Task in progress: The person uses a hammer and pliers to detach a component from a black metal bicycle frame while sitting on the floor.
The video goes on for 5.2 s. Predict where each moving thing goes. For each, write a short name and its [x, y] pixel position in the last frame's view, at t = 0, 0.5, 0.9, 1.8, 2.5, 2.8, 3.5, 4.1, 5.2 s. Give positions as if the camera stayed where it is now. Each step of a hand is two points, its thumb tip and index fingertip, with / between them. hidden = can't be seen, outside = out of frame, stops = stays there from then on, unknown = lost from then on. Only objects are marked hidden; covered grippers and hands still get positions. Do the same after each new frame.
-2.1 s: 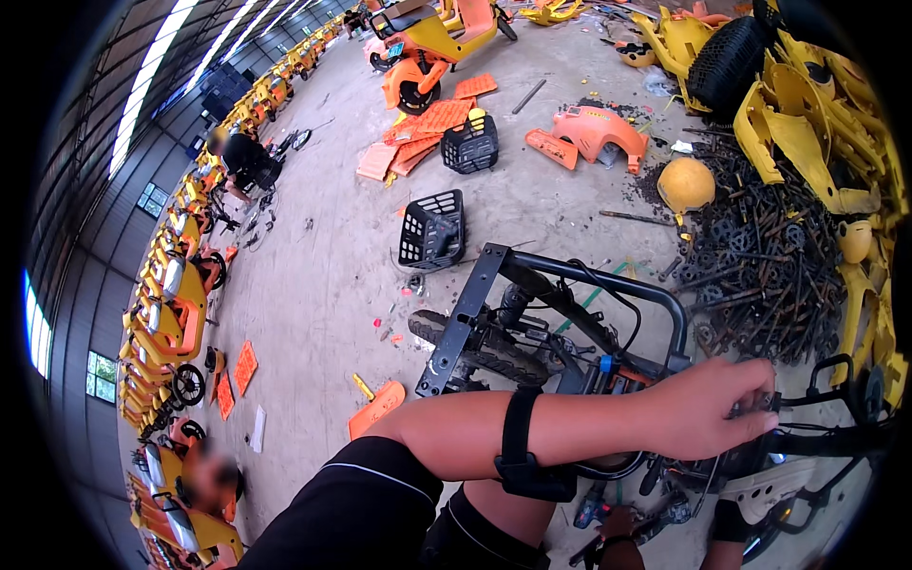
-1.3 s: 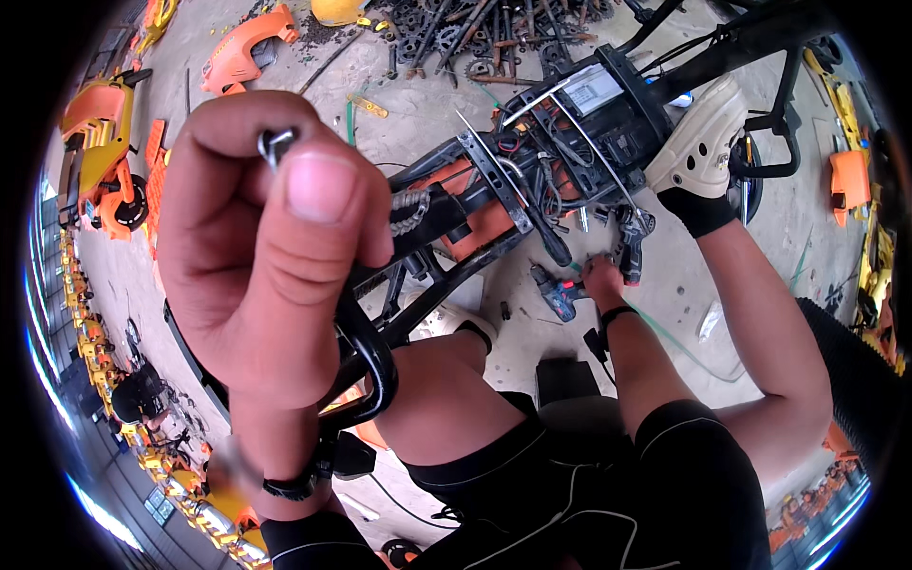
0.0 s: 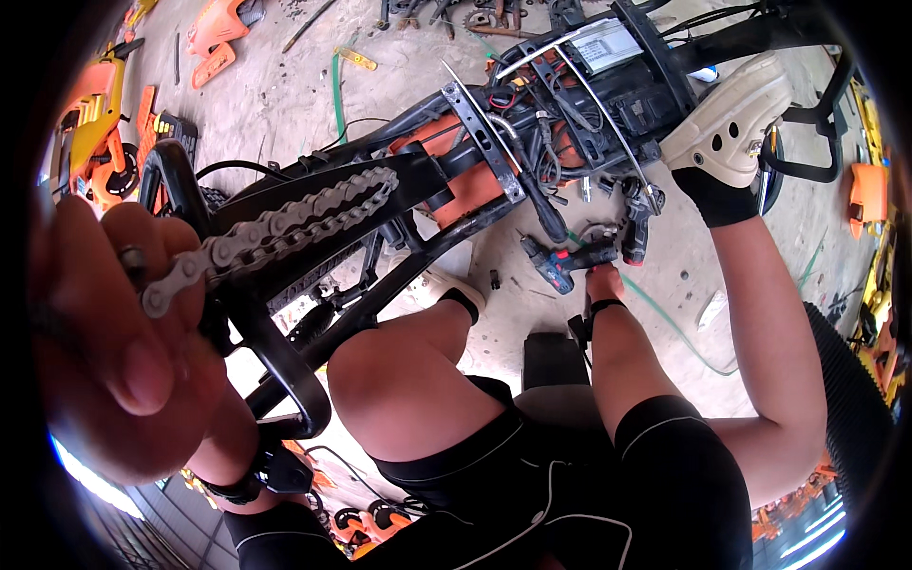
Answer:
red-handled claw hammer: [591, 272] [584, 266] [589, 229] [557, 331] hidden hidden hidden hidden hidden
metal bicycle chain: [278, 232] [269, 237] [223, 325] hidden hidden hidden hidden hidden hidden
small metal fitting: [133, 261] [92, 222] hidden hidden hidden hidden hidden hidden [355, 369]
left hand: [59, 324]/[97, 359] [62, 320]/[86, 327] unknown
right hand: [589, 268]/[600, 271] [583, 267]/[596, 263] [583, 250]/[598, 242] [592, 329]/[582, 318] unknown

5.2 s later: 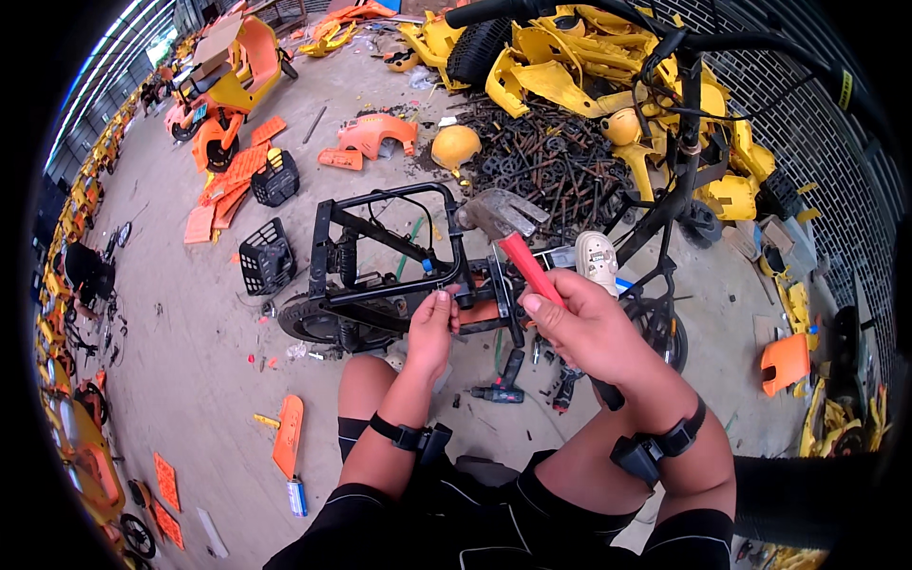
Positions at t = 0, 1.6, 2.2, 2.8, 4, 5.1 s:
red-handled claw hammer: [536, 276] [471, 301] [465, 306] [466, 307] [473, 300] [515, 234]
small metal fitting: [445, 291] [432, 288] [433, 290] [431, 289] [431, 286] [446, 267]
left hand: [444, 293]/[460, 290] [430, 289]/[446, 296] [431, 289]/[446, 296] [432, 290]/[449, 295] [432, 286]/[445, 298] [452, 274]/[451, 258]
right hand: [526, 302]/[524, 305] [463, 320]/[475, 323] [461, 319]/[470, 320] [462, 321]/[470, 316] [466, 314]/[482, 320] [496, 250]/[498, 259]

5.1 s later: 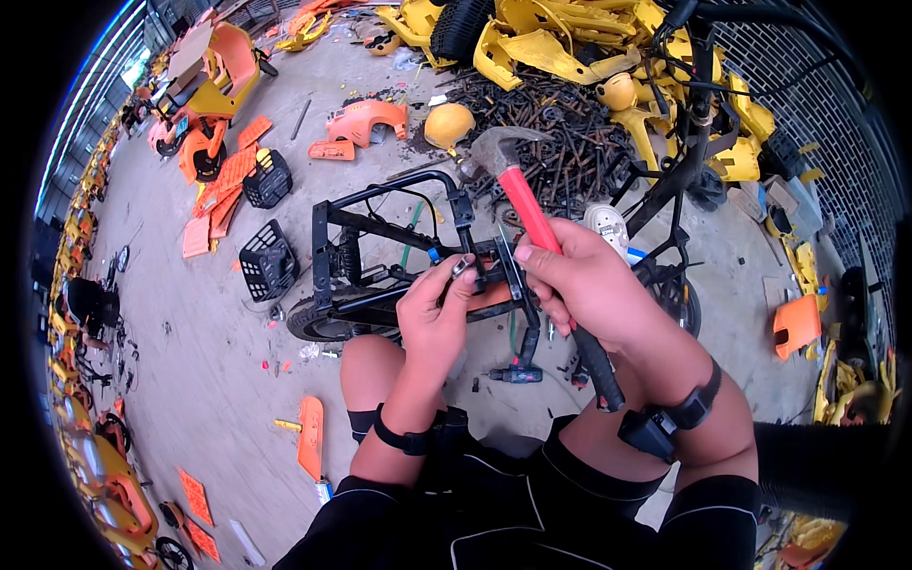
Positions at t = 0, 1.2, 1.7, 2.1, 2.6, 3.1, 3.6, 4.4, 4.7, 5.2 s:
red-handled claw hammer: [539, 231] [476, 175] [555, 163] [580, 165] [558, 161] [540, 156] [510, 150] [536, 185] [528, 197] [512, 204]
metal bicycle chain: hidden [441, 286] [435, 292] [377, 210] [389, 233] hidden hidden hidden hidden hidden
small metal fitting: [463, 265] [459, 216] [454, 179] [359, 16] [435, 140] [470, 203] [457, 201] [453, 211] [457, 210] [450, 211]
left hand: [471, 273]/[468, 255] [454, 211]/[465, 222] [449, 177]/[456, 190] [345, 28]/[371, 44] [439, 149]/[437, 168] [471, 210]/[474, 211] [464, 208]/[465, 205] [461, 213]/[457, 205] [458, 213]/[456, 208] [455, 214]/[452, 211]
right hand: [520, 251]/[521, 258] [473, 209]/[483, 193] [544, 185]/[545, 186] [565, 187]/[565, 188] [541, 182]/[537, 178] [524, 177]/[522, 171] [514, 169]/[517, 164] [535, 199]/[539, 190] [528, 209]/[529, 197] [518, 215]/[517, 208]

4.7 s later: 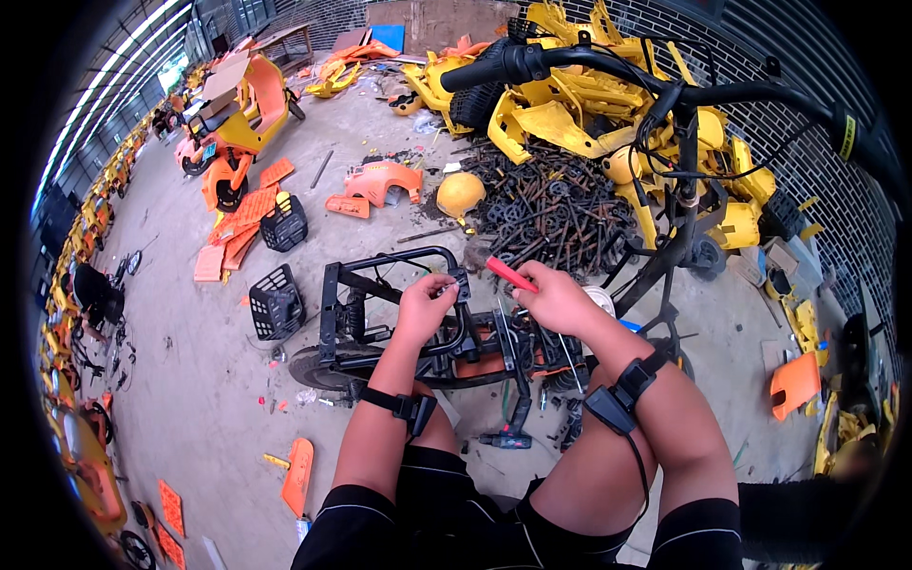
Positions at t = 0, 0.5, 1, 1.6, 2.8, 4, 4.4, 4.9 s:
red-handled claw hammer: [517, 279] [502, 286] [505, 289] [501, 286] [501, 285] [498, 286] [506, 282] [512, 269]
right hand: [516, 291]/[520, 279] [506, 296]/[507, 289] [509, 298]/[511, 292] [506, 295]/[510, 290] [504, 298]/[509, 294] [504, 298]/[508, 291] [504, 294]/[510, 289] [510, 279]/[516, 281]

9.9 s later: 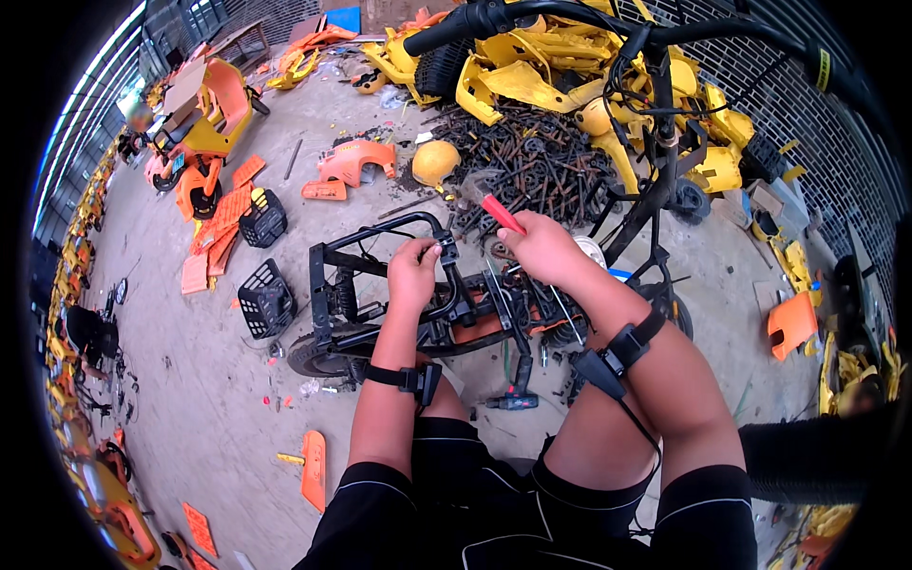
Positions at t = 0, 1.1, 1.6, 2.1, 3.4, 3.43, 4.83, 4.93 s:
red-handled claw hammer: [507, 219] [502, 231] [516, 199] [520, 206] [508, 248] [507, 249] [505, 240] [503, 249]
small metal fitting: [437, 247] [432, 245] [466, 233] [480, 233] [452, 254] stops
left hand: [438, 250]/[434, 244] [433, 251]/[430, 243] [467, 245]/[453, 229] [475, 243]/[472, 235] [447, 260]/[444, 251] stops
right hand: [503, 233]/[511, 235] [495, 244]/[499, 252] [491, 228]/[486, 202] [496, 238]/[491, 210] [509, 259]/[512, 255] stops

